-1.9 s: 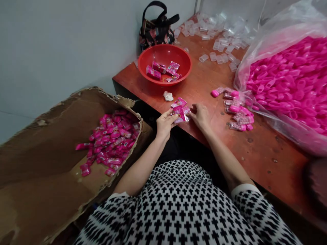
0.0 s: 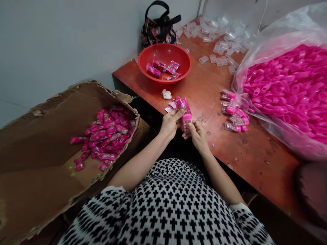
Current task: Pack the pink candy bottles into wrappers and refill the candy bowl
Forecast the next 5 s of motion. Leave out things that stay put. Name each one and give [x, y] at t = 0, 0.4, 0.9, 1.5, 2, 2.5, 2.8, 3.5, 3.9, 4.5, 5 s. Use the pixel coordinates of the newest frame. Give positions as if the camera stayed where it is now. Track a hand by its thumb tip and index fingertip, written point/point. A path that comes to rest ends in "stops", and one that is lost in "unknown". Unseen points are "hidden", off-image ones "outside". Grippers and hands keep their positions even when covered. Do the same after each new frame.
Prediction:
pink-capped candy bottle: [187, 122] [188, 122] [188, 123] [187, 123] [185, 126] [187, 128] [185, 129] [189, 127] [190, 126] [188, 128] [186, 129]
pink printed wrapper: [185, 107] [184, 107] [185, 109] [184, 112] [181, 113] [183, 115] [181, 114] [191, 115] [191, 115] [189, 117] [186, 118]
left hand: [187, 109]/[184, 112] [190, 113]/[186, 121] [190, 115]/[186, 122] [190, 119]/[187, 124] [188, 120]/[182, 126] [185, 124]/[184, 130] [186, 120]/[185, 122] [189, 122]/[189, 129] [185, 123]/[185, 122] [183, 123]/[184, 125] [185, 121]/[182, 123]
right hand: [188, 123]/[186, 124] [190, 122]/[187, 125] [190, 123]/[188, 126] [187, 125]/[187, 125] [185, 129]/[184, 127] [190, 127]/[186, 131] [189, 127]/[182, 131] [191, 128]/[187, 133] [193, 127]/[189, 133] [190, 130]/[186, 131] [189, 130]/[186, 134]

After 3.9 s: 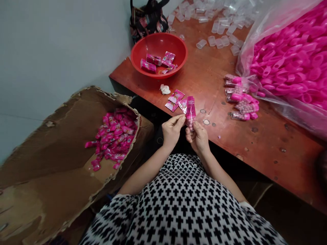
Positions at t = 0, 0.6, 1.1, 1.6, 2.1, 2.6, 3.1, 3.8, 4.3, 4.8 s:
pink-capped candy bottle: [191, 120] [190, 122] [188, 124] [188, 126] [207, 116] [208, 116] [209, 117] [194, 125] [194, 124] [196, 121]
pink printed wrapper: [191, 108] [189, 110] [186, 112] [182, 106] [192, 112] [196, 120] [184, 118] [186, 115] [188, 110] [193, 113]
left hand: [185, 118]/[185, 116] [184, 117]/[185, 119] [185, 115]/[182, 117] [181, 109]/[179, 113] [193, 115]/[191, 112] [192, 118]/[193, 119] [184, 115]/[180, 120] [183, 110]/[183, 114] [195, 115]/[192, 119] [198, 119]/[194, 125]
right hand: [194, 121]/[191, 127] [191, 124]/[188, 126] [190, 125]/[188, 129] [191, 126]/[189, 130] [204, 114]/[209, 109] [197, 116]/[202, 109] [211, 119]/[215, 118] [194, 130]/[195, 131] [193, 128]/[195, 129] [196, 126]/[198, 125]

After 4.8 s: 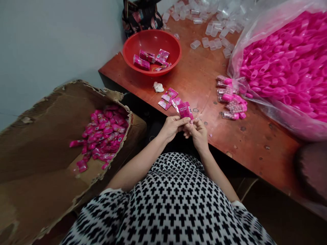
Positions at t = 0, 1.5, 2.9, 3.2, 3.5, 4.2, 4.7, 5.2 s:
pink-capped candy bottle: hidden hidden [212, 111] [196, 123] [188, 122] [190, 121] [188, 120] [186, 120]
pink printed wrapper: [177, 104] [184, 110] [179, 116] [181, 115] [180, 111] [187, 108] [184, 108] [183, 109]
left hand: [191, 118]/[187, 123] [183, 113]/[184, 110] [177, 109]/[177, 112] [177, 108]/[177, 111] [182, 109]/[181, 115] [190, 114]/[188, 119] [190, 112]/[187, 120] [186, 114]/[186, 120]
right hand: [189, 124]/[190, 123] [186, 105]/[190, 101] [208, 114]/[208, 116] [194, 126]/[195, 126] [188, 125]/[189, 125] stops

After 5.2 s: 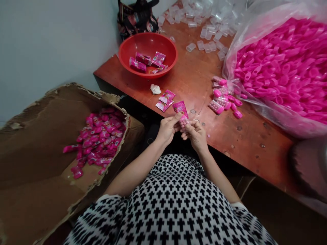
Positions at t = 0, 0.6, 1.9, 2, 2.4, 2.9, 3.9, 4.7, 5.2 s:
pink printed wrapper: [180, 110] [182, 113] [105, 134] stops
pink-capped candy bottle: [216, 107] [216, 107] [216, 107] [216, 107] [216, 107] [217, 105] [212, 128] [187, 125] [190, 123]
pink printed wrapper: [163, 105] [163, 105] [163, 105] [164, 98] [181, 114] [186, 119] [180, 117] [178, 115] [184, 108]
left hand: [184, 115]/[184, 122] [185, 116]/[184, 122] [166, 97]/[167, 97] [169, 99]/[170, 98] [180, 112]/[180, 114] [186, 119]/[183, 121] [179, 115]/[178, 117] [183, 112]/[182, 117] [190, 115]/[187, 120]
right hand: [186, 125]/[187, 124] [187, 125]/[187, 124] [180, 118]/[181, 120] [182, 112]/[183, 111] [182, 112]/[184, 106] [212, 107]/[213, 104] [210, 131]/[215, 130] [186, 129]/[187, 129] [189, 126]/[189, 127]

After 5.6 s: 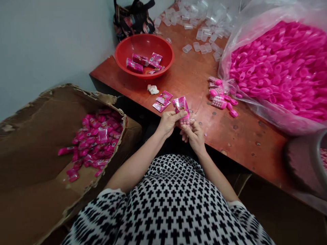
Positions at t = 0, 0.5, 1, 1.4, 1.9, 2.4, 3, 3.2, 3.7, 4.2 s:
pink-capped candy bottle: [185, 120] [187, 120] [185, 119] [185, 123] [178, 123] [176, 121] hidden hidden hidden hidden
pink printed wrapper: [181, 106] [184, 106] [181, 108] [181, 111] [174, 112] [174, 115] [99, 119] hidden hidden hidden
pink printed wrapper: hidden hidden hidden hidden hidden [158, 106] [158, 106] [158, 106] [164, 96] [159, 95]
left hand: [188, 112]/[184, 118] [189, 113]/[187, 120] [187, 117]/[183, 122] [186, 120]/[183, 127] [181, 121]/[179, 125] [179, 120]/[178, 123] [124, 113]/[134, 109] [161, 101]/[160, 96] [166, 99]/[167, 97] [160, 97]/[161, 101]
right hand: [184, 125]/[185, 125] [187, 121]/[187, 124] [185, 123]/[185, 125] [185, 124]/[185, 128] [182, 127]/[183, 125] [180, 127]/[183, 126] [176, 120]/[178, 120] [176, 122]/[177, 124] [177, 105]/[180, 104] [162, 94]/[169, 89]

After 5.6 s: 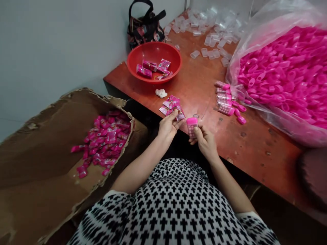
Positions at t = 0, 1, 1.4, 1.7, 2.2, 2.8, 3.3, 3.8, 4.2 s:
pink-capped candy bottle: [193, 127] [189, 123] [190, 122] [188, 123] [188, 121] [183, 120] hidden hidden hidden
pink printed wrapper: [178, 113] [184, 110] [187, 107] [183, 111] [186, 112] [181, 114] [86, 128] hidden hidden
left hand: [178, 110]/[177, 112] [189, 115]/[186, 119] [192, 115]/[188, 121] [191, 115]/[188, 121] [192, 120]/[189, 124] [186, 122]/[186, 124] [156, 99]/[153, 95] [170, 99]/[167, 91] [172, 102]/[174, 102]
right hand: [195, 127]/[192, 128] [191, 126]/[190, 124] [192, 124]/[190, 123] [190, 124]/[189, 123] [190, 124]/[191, 123] [186, 125]/[189, 124] [185, 123]/[185, 124] [186, 124]/[186, 126] [187, 117]/[187, 118]

